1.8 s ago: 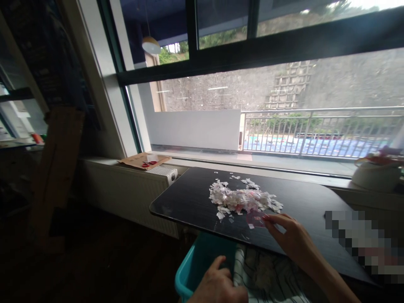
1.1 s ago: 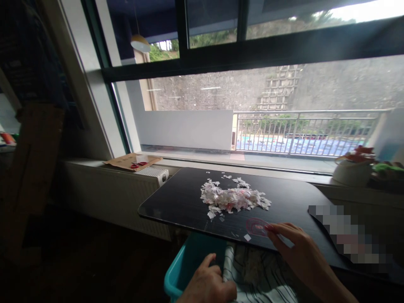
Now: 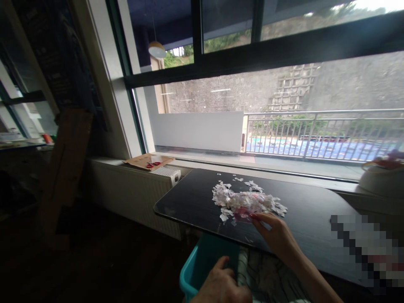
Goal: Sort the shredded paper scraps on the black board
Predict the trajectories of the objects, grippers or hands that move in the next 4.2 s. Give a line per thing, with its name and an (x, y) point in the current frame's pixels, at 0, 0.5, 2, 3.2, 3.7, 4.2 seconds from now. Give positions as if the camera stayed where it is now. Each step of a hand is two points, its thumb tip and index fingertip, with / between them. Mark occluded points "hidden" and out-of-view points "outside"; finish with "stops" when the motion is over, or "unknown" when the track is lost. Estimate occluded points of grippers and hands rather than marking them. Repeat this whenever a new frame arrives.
pink transparent protractor: (245, 214) (242, 214) (238, 227) (232, 213) (230, 213) (234, 210)
right hand: (253, 219)/(248, 218) (251, 219)/(246, 219) (248, 229)/(244, 232) (240, 214)/(235, 215) (239, 214)/(235, 215) (242, 214)/(238, 214)

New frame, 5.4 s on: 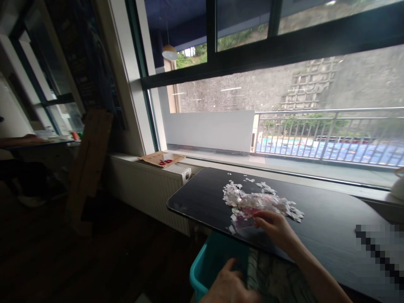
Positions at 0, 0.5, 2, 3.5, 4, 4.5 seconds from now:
pink transparent protractor: (247, 221) (246, 215) (243, 208) (269, 227) (269, 232) (257, 236)
bin with striped liner: (275, 279) (275, 279) (275, 280) (278, 283) (282, 286) (282, 286)
right hand: (255, 218)/(250, 219) (254, 216)/(250, 216) (251, 213)/(247, 211) (278, 231)/(273, 230) (278, 235)/(273, 235) (269, 237)/(264, 237)

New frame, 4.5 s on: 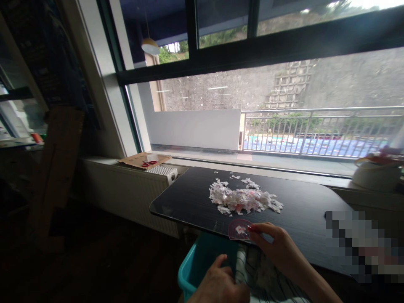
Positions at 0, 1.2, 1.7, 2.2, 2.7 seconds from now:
pink transparent protractor: (241, 231) (263, 230) (268, 232) (269, 238) (271, 238)
teal plastic bin: (205, 263) (189, 261) (202, 262) stops
bin with striped liner: (264, 274) (257, 277) (271, 280) stops
left hand: outside/(239, 299) (226, 300)/(224, 297) (238, 301)/(239, 299) (232, 301)/(232, 302) (236, 298)/(239, 298)
right hand: (251, 230)/(247, 231) (274, 232)/(268, 231) (281, 239)/(274, 237) (283, 243)/(275, 242) (284, 244)/(277, 243)

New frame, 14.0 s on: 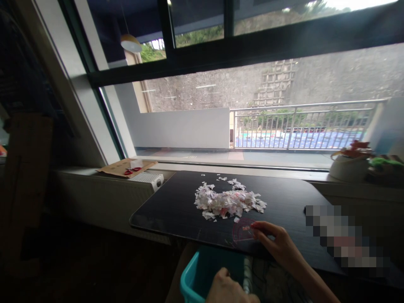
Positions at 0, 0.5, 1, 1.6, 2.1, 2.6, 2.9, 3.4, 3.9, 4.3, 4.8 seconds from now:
pink transparent protractor: (244, 232) (248, 226) (251, 219) (252, 221) (253, 219) (260, 220) (263, 218) (259, 222) (260, 229) (266, 235) (273, 229)
teal plastic bin: (208, 274) (200, 273) (191, 273) (191, 275) (190, 275) (191, 275) (191, 275) (185, 274) (180, 274) (181, 274) (190, 274)
bin with striped liner: (273, 283) (267, 281) (261, 280) (262, 282) (263, 282) (263, 283) (263, 284) (258, 282) (252, 282) (253, 283) (266, 286)
right hand: (255, 230)/(250, 227) (260, 227)/(255, 223) (259, 220)/(256, 217) (262, 222)/(259, 218) (264, 222)/(260, 219) (270, 221)/(267, 218) (273, 222)/(270, 217) (268, 223)/(264, 220) (270, 231)/(267, 228) (277, 238)/(273, 235) (285, 234)/(281, 230)

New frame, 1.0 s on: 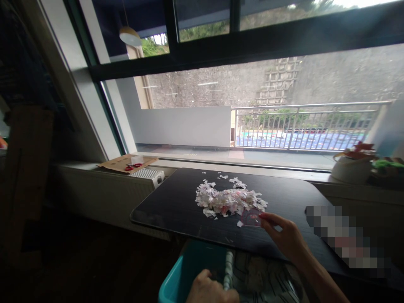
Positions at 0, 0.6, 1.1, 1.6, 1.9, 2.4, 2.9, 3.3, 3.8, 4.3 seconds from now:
pink transparent protractor: (252, 218) (253, 220) (254, 218) (261, 219) (264, 217) (259, 221) (261, 229) (266, 234) (274, 229) (264, 222)
teal plastic bin: (191, 270) (190, 272) (190, 272) (190, 272) (190, 272) (184, 272) (180, 271) (181, 271) (190, 271) (201, 271)
bin with striped liner: (261, 279) (262, 281) (262, 281) (262, 282) (262, 283) (258, 281) (252, 281) (253, 282) (265, 285) (274, 288)
right hand: (260, 220)/(257, 216) (263, 222)/(259, 218) (265, 221)/(261, 218) (271, 221)/(268, 217) (273, 221)/(271, 217) (269, 223)/(265, 219) (271, 230)/(267, 228) (278, 238)/(274, 235) (286, 234)/(282, 230) (275, 226)/(271, 222)

